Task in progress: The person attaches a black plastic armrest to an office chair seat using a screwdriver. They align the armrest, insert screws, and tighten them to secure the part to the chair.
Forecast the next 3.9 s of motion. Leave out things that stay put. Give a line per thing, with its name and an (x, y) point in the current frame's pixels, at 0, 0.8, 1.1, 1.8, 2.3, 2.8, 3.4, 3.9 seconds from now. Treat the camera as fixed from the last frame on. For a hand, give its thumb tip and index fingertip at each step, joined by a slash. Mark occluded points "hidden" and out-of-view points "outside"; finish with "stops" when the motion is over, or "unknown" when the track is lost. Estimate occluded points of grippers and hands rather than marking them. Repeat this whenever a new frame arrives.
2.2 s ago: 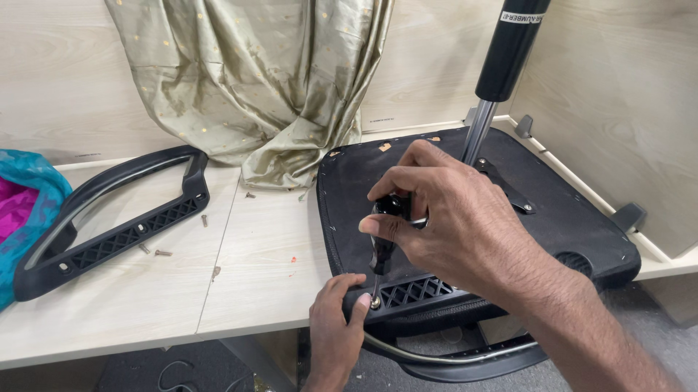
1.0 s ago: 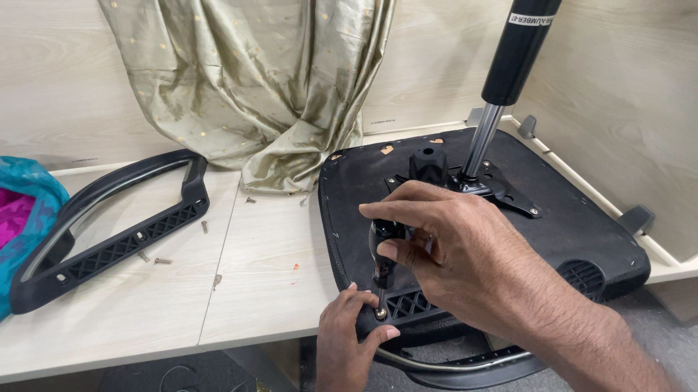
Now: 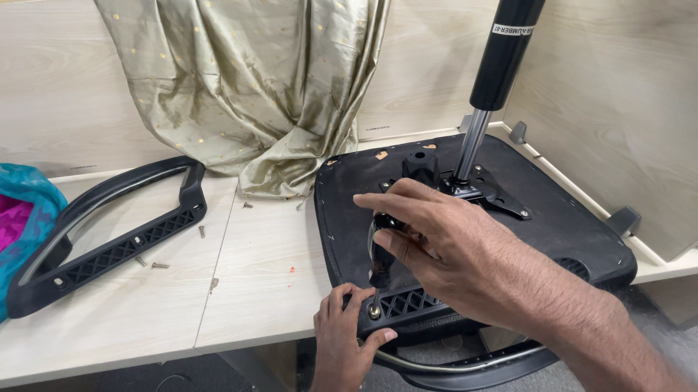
right hand: (387, 243)/(364, 210) (359, 249)/(371, 225) (375, 251)/(356, 221) (372, 254)/(375, 226) (370, 248)/(387, 221) (373, 246)/(345, 217) (378, 249)/(420, 239) (365, 255)/(355, 218)

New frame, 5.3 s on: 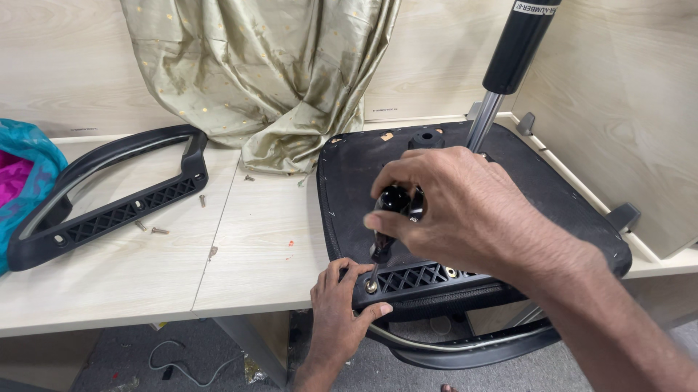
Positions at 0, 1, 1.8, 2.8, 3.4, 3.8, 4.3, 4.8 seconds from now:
black-handled screwdriver: (384, 238) (380, 242) (376, 245) (375, 240) (379, 246) (377, 261) (402, 244) (408, 229)
left hand: (395, 309)/(374, 271) (396, 310)/(373, 270) (396, 310)/(372, 269) (398, 310)/(375, 269) (399, 310)/(376, 272) (396, 312)/(375, 272) (400, 298)/(381, 259) (393, 275)/(385, 277)
right hand: (371, 228)/(379, 202) (364, 235)/(372, 208) (382, 244)/(365, 221) (348, 221)/(368, 196) (413, 240)/(391, 234) (382, 234)/(398, 226) (400, 253)/(394, 217) (416, 251)/(427, 228)

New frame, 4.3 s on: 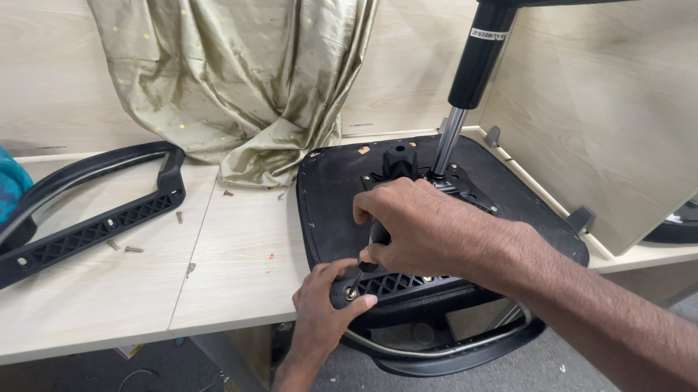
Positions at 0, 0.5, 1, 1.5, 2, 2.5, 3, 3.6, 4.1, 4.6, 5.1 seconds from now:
black-handled screwdriver: (373, 248) (379, 234) (342, 233) (349, 253) (357, 256) (346, 257) (354, 265) (349, 267) (353, 259) (344, 266) (349, 257)
left hand: (375, 303)/(357, 267) (368, 281)/(361, 283) (361, 273)/(360, 283) (372, 324)/(353, 276) (373, 322)/(350, 278) (368, 313)/(329, 289) (368, 319)/(331, 293) stops
right hand: (371, 256)/(365, 223) (387, 254)/(397, 233) (356, 232)/(350, 215) (361, 239)/(368, 241) (368, 242)/(381, 244) (356, 235)/(368, 239) (363, 242)/(371, 245) (355, 242)/(357, 248) (362, 248)/(374, 241) (349, 247)/(352, 253) (347, 250)/(363, 251)

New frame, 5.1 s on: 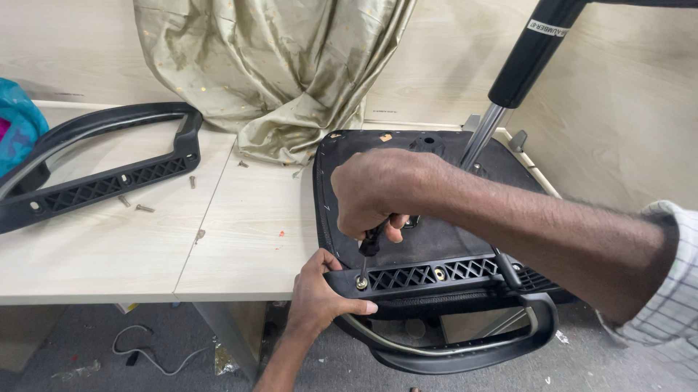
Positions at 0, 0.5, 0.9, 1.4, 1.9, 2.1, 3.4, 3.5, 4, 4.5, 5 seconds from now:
black-handled screwdriver: (371, 241) (373, 233) (363, 263) (366, 265) (365, 257) (363, 259) (390, 233) (394, 231) (375, 242) (375, 252) (371, 258)
black plastic armrest: (429, 282) (435, 273) (436, 280) (432, 285) (433, 277) (435, 275) (443, 280) (447, 276) (450, 278) (450, 284) (450, 277)
right hand: (370, 233)/(386, 237) (380, 208)/(388, 218) (340, 228)/(353, 227) (373, 236)/(367, 225) (379, 234)/(375, 227) (376, 241)/(377, 236) (383, 238)/(399, 241) (389, 235)/(407, 236) (387, 232)/(387, 221) (388, 242)/(392, 234) (385, 235)/(367, 235)

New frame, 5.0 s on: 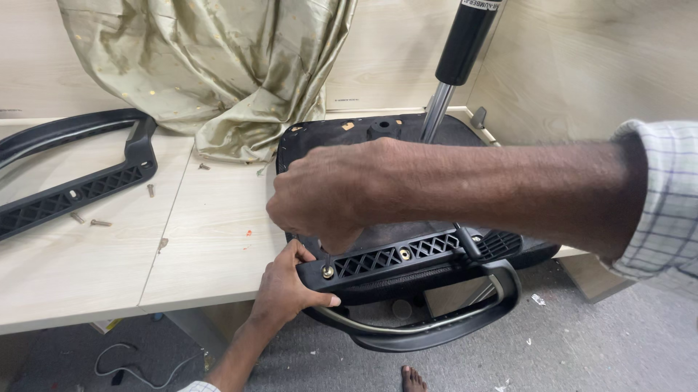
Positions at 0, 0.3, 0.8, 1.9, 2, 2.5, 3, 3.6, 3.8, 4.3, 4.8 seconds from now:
black-handled screwdriver: (328, 253) (329, 262) (332, 249) (327, 250) (326, 253) (327, 252) (325, 265) (292, 169) (277, 199) (298, 200) (342, 185)
left hand: (337, 303)/(313, 267) (334, 312)/(316, 272) (335, 307)/(311, 273) (335, 303)/(313, 270) (337, 304)/(314, 270) (337, 308)/(314, 275) (336, 307)/(313, 276) (225, 242)/(190, 228) (200, 241)/(163, 223) (142, 234)/(115, 217) (111, 247)/(116, 236)
right hand: (339, 228)/(322, 230) (326, 237)/(317, 235) (345, 239)/(350, 235) (332, 230)/(338, 227) (328, 233)/(323, 232) (340, 243)/(330, 224) (343, 249)/(344, 233) (294, 173)/(296, 192) (276, 204)/(276, 219) (272, 215)/(286, 224) (316, 196)/(328, 201)

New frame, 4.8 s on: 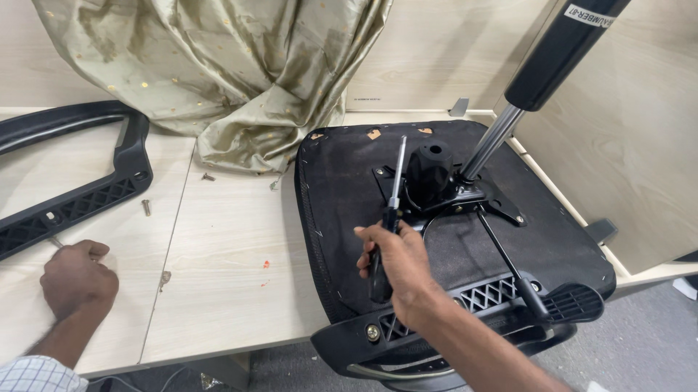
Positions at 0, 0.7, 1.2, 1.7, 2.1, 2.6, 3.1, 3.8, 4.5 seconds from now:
black-handled screwdriver: (390, 219) (485, 221) (496, 235) (491, 248) (478, 262) (475, 262) (464, 269) (450, 276) (538, 242)
black plastic armrest: (458, 308) (458, 308) (458, 308) (456, 304) (458, 308) (453, 310) (448, 313) (447, 314) (472, 308)
metal screw: hidden (493, 256) (533, 266) (518, 266) (507, 280) (509, 287) (508, 307) (504, 308) (500, 309)
left hand: (97, 269)/(102, 255) (447, 247)/(425, 187) (487, 277)/(463, 216) (467, 343)/(435, 278) (474, 340)/(438, 284) (470, 332)/(429, 285) (470, 336)/(432, 286) (471, 338)/(427, 286) (463, 313)/(450, 295)
right hand: (358, 231)/(374, 239) (460, 251)/(452, 247) (479, 268)/(482, 269) (486, 268)/(484, 268) (478, 286)/(478, 284) (474, 290)/(477, 290) (472, 304)/(471, 303) (455, 304)/(456, 301) (554, 261)/(542, 224)

